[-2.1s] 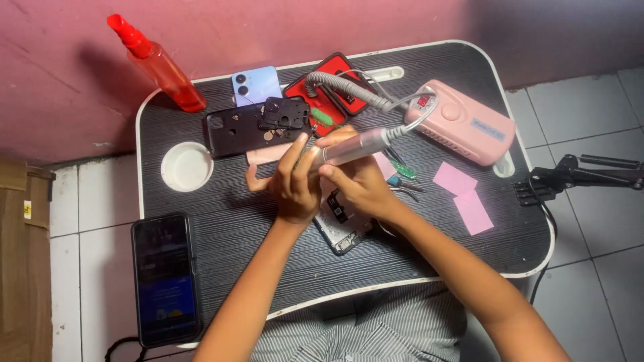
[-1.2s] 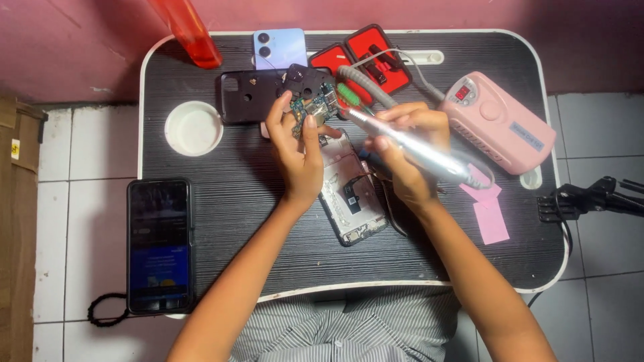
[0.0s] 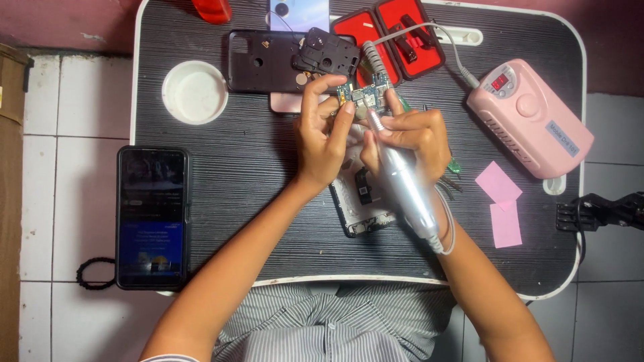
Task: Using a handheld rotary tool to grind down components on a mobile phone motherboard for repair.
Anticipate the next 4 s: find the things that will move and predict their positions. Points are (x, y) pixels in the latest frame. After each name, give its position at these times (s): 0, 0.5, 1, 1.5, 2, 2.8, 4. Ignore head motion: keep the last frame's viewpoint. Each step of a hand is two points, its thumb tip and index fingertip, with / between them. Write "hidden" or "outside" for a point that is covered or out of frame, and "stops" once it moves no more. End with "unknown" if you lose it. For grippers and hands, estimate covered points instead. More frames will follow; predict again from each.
silver rotary tool handpiece: (402, 176) (455, 168) (440, 177) (415, 176) (413, 178) (430, 180) (406, 182)
phone motherboard: (363, 97) (372, 106) (372, 108) (368, 106) (371, 106) (374, 108) (376, 110)
left hand: (349, 104)/(345, 79) (359, 112)/(359, 81) (354, 112)/(360, 89) (355, 113)/(359, 92) (354, 116)/(360, 93) (349, 110)/(362, 84) (350, 114)/(365, 91)
right hand: (362, 127)/(380, 133) (388, 120)/(413, 125) (384, 121)/(402, 133) (370, 122)/(389, 133) (369, 123)/(389, 132) (383, 129)/(400, 137) (360, 134)/(377, 138)

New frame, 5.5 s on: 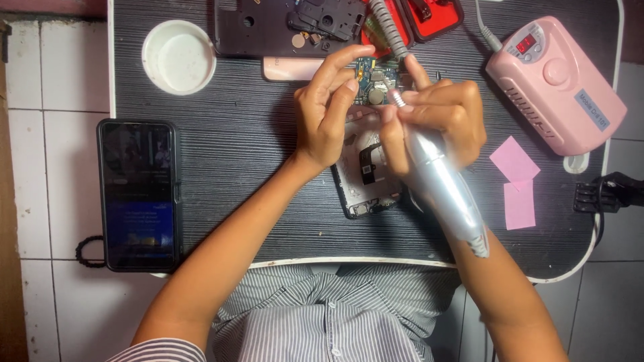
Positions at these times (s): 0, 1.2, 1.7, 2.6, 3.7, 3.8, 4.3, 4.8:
silver rotary tool handpiece: (436, 169) (524, 129) (537, 128) (532, 118) (512, 113) (514, 113) (476, 139) (422, 150)
phone motherboard: (379, 80) (412, 72) (415, 70) (414, 66) (407, 67) (412, 67) (380, 41) (387, 52)
right hand: (390, 103)/(405, 113) (459, 57)/(443, 82) (469, 55)/(450, 78) (463, 48)/(450, 86) (444, 50)/(436, 78) (446, 47)/(437, 71) (442, 84)/(456, 71) (396, 87)/(415, 94)

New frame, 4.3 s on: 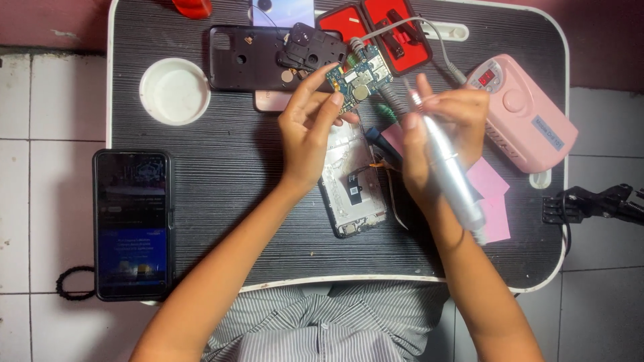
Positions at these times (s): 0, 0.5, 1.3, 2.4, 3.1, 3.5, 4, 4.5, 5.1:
silver rotary tool handpiece: (447, 164) (402, 173) (391, 175) (395, 172) (396, 171) (397, 177) (395, 175) (385, 179) (408, 172)
phone motherboard: (360, 78) (367, 88) stops
right hand: (415, 117)/(426, 106) (375, 118)/(392, 125) (363, 124)/(380, 130) (367, 123)/(385, 129) (373, 116)/(390, 126) (371, 124)/(388, 132) (366, 125)/(385, 131) (353, 134)/(373, 137) (392, 119)/(403, 126)

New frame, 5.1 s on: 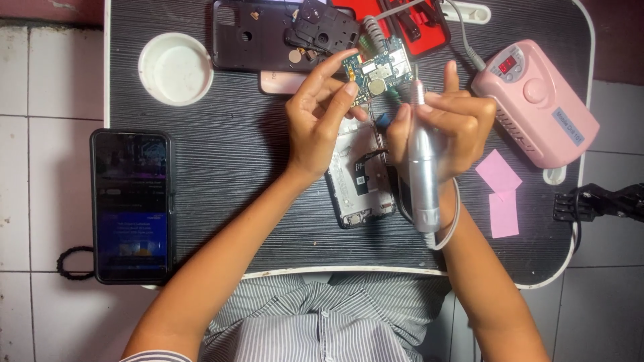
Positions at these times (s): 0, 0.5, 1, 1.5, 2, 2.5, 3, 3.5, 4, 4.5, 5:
silver rotary tool handpiece: (423, 161) (420, 168) (415, 168) (424, 168) (413, 168) (456, 131) (435, 148) (428, 168) (415, 168) (415, 168) (420, 169)
phone motherboard: (377, 70) (377, 71) (378, 71) (378, 70) (377, 70) (376, 72) (358, 84) (358, 89) stops
left hand: (353, 85)/(353, 53) (353, 85)/(353, 52) (354, 86)/(354, 51) (353, 85)/(353, 52) (353, 85)/(353, 51) (350, 82)/(353, 48) (374, 95)/(360, 49) (368, 91)/(366, 82) stops
right hand: (409, 103)/(420, 111) (390, 112)/(406, 117) (385, 114)/(403, 119) (398, 108)/(413, 116) (384, 114)/(401, 120) (422, 79)/(422, 70) (392, 95)/(392, 92) (394, 109)/(410, 116) (388, 108)/(403, 116) (386, 107)/(403, 116) (390, 106)/(407, 112)

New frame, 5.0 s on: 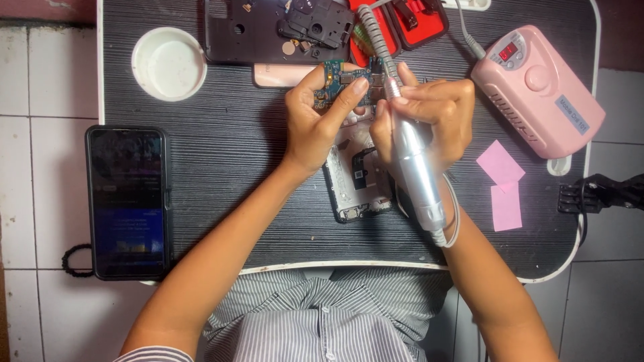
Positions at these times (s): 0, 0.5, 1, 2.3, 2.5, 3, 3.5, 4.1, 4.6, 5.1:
silver rotary tool handpiece: (415, 161) (410, 160) (418, 156) (408, 157) (403, 160) (405, 161) (408, 157) (426, 142) (421, 141) (408, 165)
left hand: (361, 83)/(361, 74) (361, 83)/(363, 75) (364, 85)/(364, 76) (361, 83)/(362, 75) (360, 83)/(361, 75) (362, 84)/(363, 76) (360, 82)/(362, 74) (370, 92)/(337, 58) (349, 75)/(341, 80) (331, 67)/(342, 61)
right hand: (383, 96)/(400, 102) (380, 97)/(396, 105) (391, 93)/(405, 102) (381, 96)/(397, 106) (375, 101)/(392, 108) (377, 102)/(393, 108) (383, 98)/(396, 105) (397, 81)/(406, 78) (385, 79)/(389, 80) (372, 103)/(390, 109)

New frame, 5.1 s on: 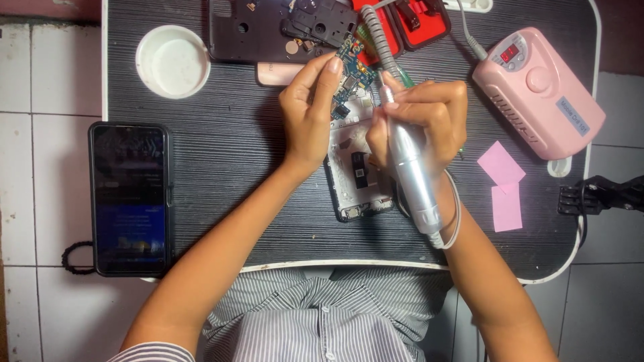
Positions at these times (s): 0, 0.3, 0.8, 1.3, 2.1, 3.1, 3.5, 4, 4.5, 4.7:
silver rotary tool handpiece: (410, 164) (413, 168) (406, 167) (417, 156) (430, 130) (414, 142) (417, 152) (406, 141) (403, 137) (404, 142)
phone motherboard: (352, 76) (351, 76) (351, 76) (350, 74) (369, 76) (362, 57) (362, 57) (362, 46) (371, 57) (371, 56)
left hand: (334, 66)/(345, 60) (337, 66)/(340, 52) (336, 66)/(341, 51) (335, 65)/(340, 51) (364, 82)/(369, 66) (347, 69)/(335, 40) (343, 68)/(335, 36) (339, 70)/(326, 25) (351, 77)/(348, 38) (352, 75)/(348, 38)
right hand: (375, 102)/(393, 108) (373, 110)/(390, 114) (365, 110)/(379, 115) (385, 95)/(399, 100) (403, 62)/(412, 64) (388, 84)/(404, 93) (388, 103)/(408, 107) (373, 96)/(393, 99) (369, 95)/(394, 99) (375, 96)/(395, 100)

